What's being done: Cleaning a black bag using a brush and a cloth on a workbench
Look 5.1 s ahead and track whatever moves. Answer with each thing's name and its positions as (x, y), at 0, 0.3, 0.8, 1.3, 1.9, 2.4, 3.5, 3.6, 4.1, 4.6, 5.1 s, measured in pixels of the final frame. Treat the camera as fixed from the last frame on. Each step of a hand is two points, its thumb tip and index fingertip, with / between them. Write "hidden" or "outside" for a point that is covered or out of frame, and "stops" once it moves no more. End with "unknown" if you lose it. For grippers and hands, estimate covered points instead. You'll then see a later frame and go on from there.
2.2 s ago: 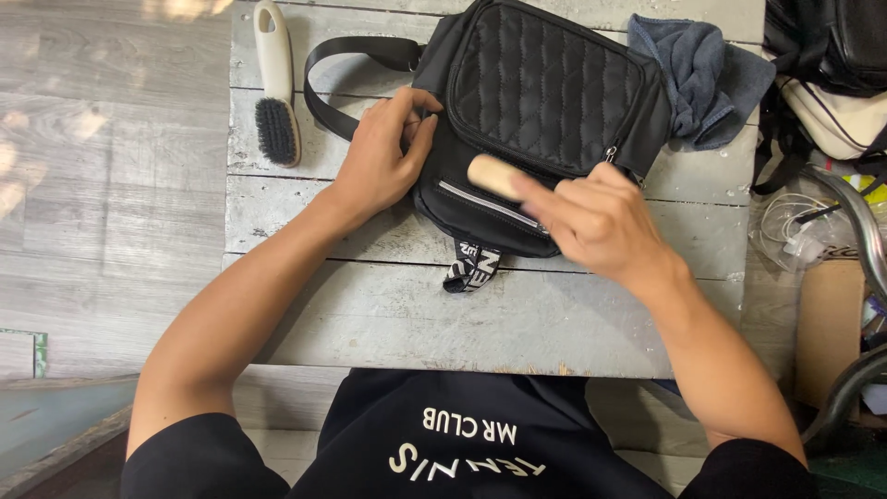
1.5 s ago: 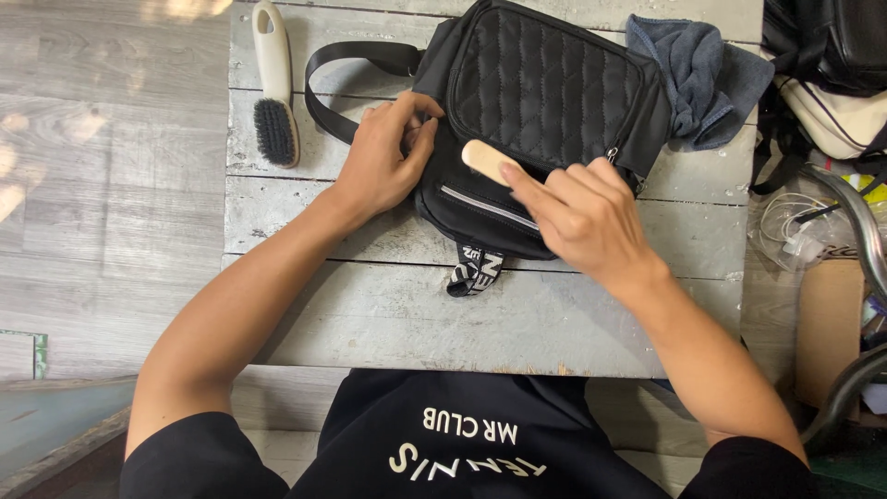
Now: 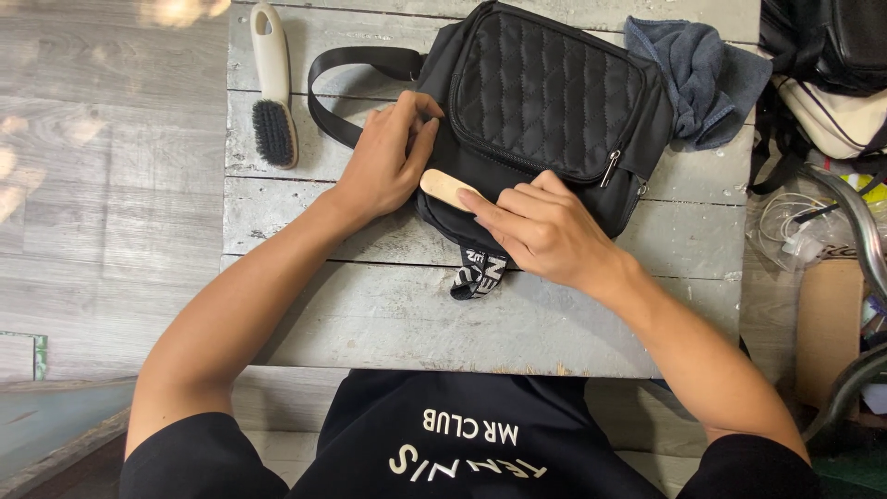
small wooden brush: (484, 208) (487, 191) (486, 172) (490, 183) (507, 188) (499, 220) (519, 215) (516, 231) (523, 226) (537, 214) (542, 216)
left hand: (434, 124)/(437, 118) (430, 121)/(435, 114) (424, 116)/(435, 112) (427, 119)/(435, 110) (438, 127)/(438, 115) (438, 127)/(438, 116) (437, 130)/(442, 124) (437, 131)/(442, 123) (439, 131)/(442, 123) (467, 189)/(461, 173) (467, 256)/(459, 196)
right hand: (486, 211)/(461, 190) (494, 199)/(465, 169) (500, 181)/(473, 148) (506, 190)/(475, 162) (518, 192)/(488, 165) (509, 224)/(482, 204) (539, 212)/(498, 200) (530, 234)/(494, 221) (547, 214)/(501, 210) (568, 201)/(517, 197) (548, 220)/(519, 204)

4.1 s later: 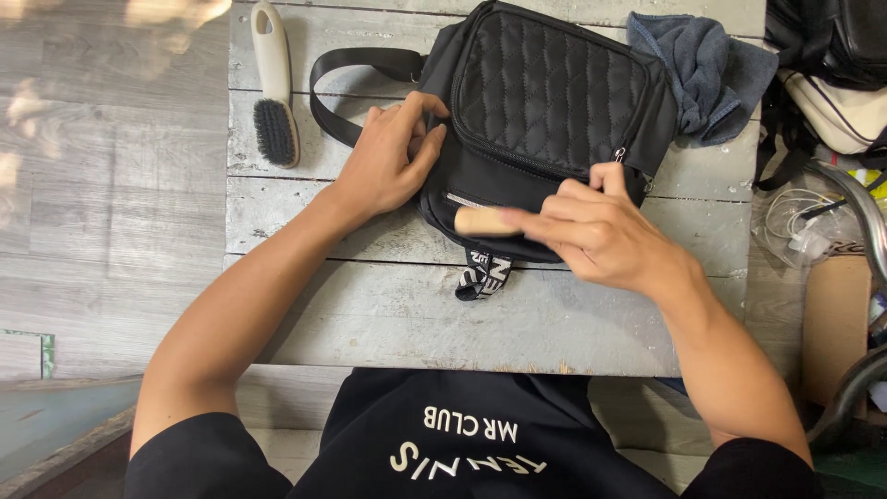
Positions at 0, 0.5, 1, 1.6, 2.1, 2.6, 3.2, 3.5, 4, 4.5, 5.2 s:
black quilted bag: (545, 129) (546, 130) (544, 128) (542, 124) (540, 122) (540, 123) (540, 123) (539, 122) (539, 121) (538, 117) (535, 106)
small wooden brush: (524, 226) (539, 213) (543, 216) (539, 220) (554, 204) (546, 212) (544, 218) (538, 223) (551, 213) (555, 215) (561, 193)
left hand: (440, 130)/(442, 122) (468, 188)/(462, 173) (468, 256)/(460, 195) (461, 246)/(453, 183) (461, 237)/(447, 174) (472, 242)/(458, 179) (477, 239)/(466, 183) (476, 238)/(462, 181) (475, 234)/(461, 179) (467, 225)/(458, 171) (457, 199)/(449, 147)
right hand: (548, 213)/(502, 210) (570, 201)/(517, 196) (549, 220)/(520, 203) (546, 224)/(519, 207) (566, 201)/(534, 187) (560, 206)/(527, 199) (554, 217)/(526, 205) (551, 224)/(523, 210) (561, 214)/(534, 199) (575, 212)/(537, 202) (572, 193)/(544, 178)

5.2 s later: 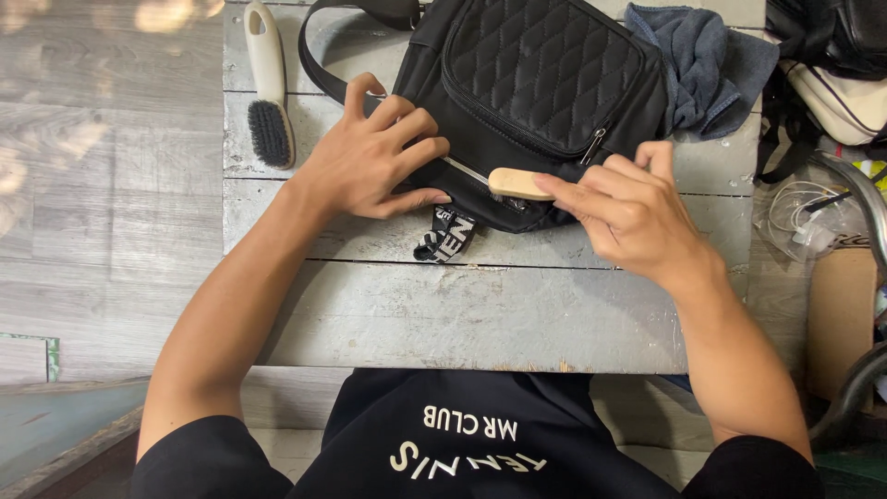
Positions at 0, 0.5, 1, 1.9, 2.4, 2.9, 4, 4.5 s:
small wooden brush: (556, 190) (556, 200) (558, 190) (523, 200) (541, 198) (481, 177) (543, 195) (499, 182)
left hand: (450, 198)/(442, 145) (457, 206)/(443, 146) (460, 211)/(460, 160) (467, 218)/(469, 125) (467, 217)/(466, 120) (467, 218)/(462, 108) stops
right hand: (567, 189)/(537, 175) (582, 188)/(536, 187) (574, 185)/(540, 176) (526, 200)/(500, 183) (544, 201)/(520, 181) (474, 177)/(453, 154) (542, 204)/(515, 176) (496, 188)/(475, 161)

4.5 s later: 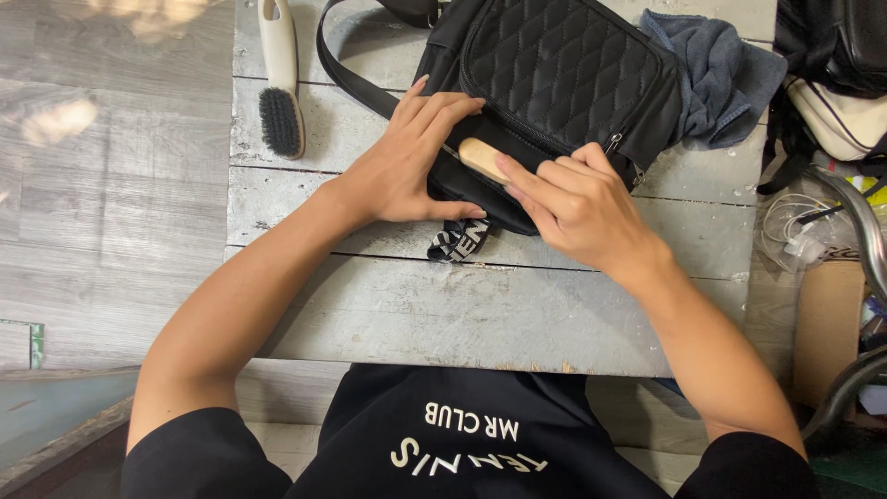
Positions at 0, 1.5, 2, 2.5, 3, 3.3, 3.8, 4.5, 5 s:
small wooden brush: (517, 180) (579, 200) (544, 195) (497, 172) (527, 194) (571, 196) (604, 106) (577, 123) (577, 123)
blue-gray cloth: (715, 78) (715, 78) (715, 78) (715, 78) (715, 78) (715, 78) (715, 78) (701, 66) (673, 159)
left hand: (482, 218)/(482, 106) (482, 217)/(480, 96) (482, 218)/(481, 97) (483, 217)/(479, 99) (481, 218)/(479, 98) (482, 218)/(480, 98) (489, 226)/(512, 172) (492, 197)/(509, 138) (484, 216)/(476, 75)
right hand: (512, 187)/(494, 158) (582, 201)/(560, 178) (547, 199)/(524, 175) (490, 181)/(476, 146) (532, 196)/(507, 166) (572, 203)/(550, 182) (589, 127)/(579, 93) (708, 79)/(723, 62) (697, 199)/(728, 175)

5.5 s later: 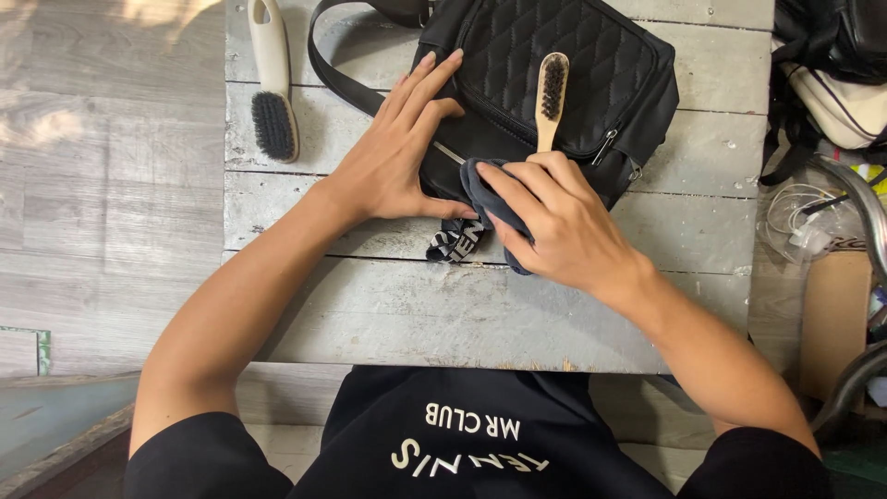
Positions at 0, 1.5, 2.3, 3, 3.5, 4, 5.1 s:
small wooden brush: (549, 114) (549, 114) (549, 114) (549, 114) (549, 114) (549, 114) (533, 139)
blue-gray cloth: (499, 208) (497, 209) (741, 91) (715, 91) (711, 53) (718, 60) (718, 60)
left hand: (478, 222)/(462, 119) (478, 227)/(463, 104) stops
right hand: (491, 211)/(483, 166) (492, 197)/(475, 165) (781, 53)/(787, 43) (690, 119)/(738, 29) (702, 87)/(719, 27) (561, 170)/(589, 136) (554, 152)/(556, 144)

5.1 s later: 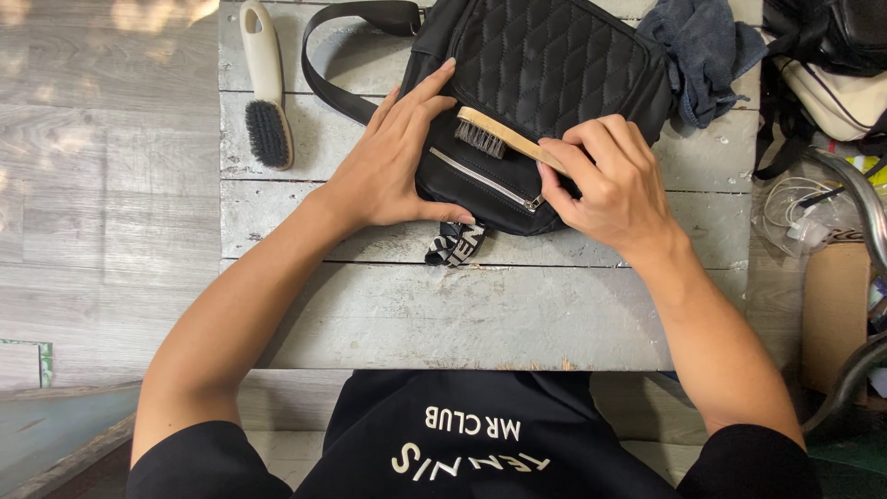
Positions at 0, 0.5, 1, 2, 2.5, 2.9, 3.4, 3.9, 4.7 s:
right hand: (545, 154)/(546, 145) (562, 143)/(565, 143) (546, 151)/(554, 158) (552, 152)/(545, 129) (534, 162)/(517, 142) (535, 160)/(519, 141) (543, 154)/(530, 134) (555, 147)/(543, 126) (545, 156)/(535, 138)

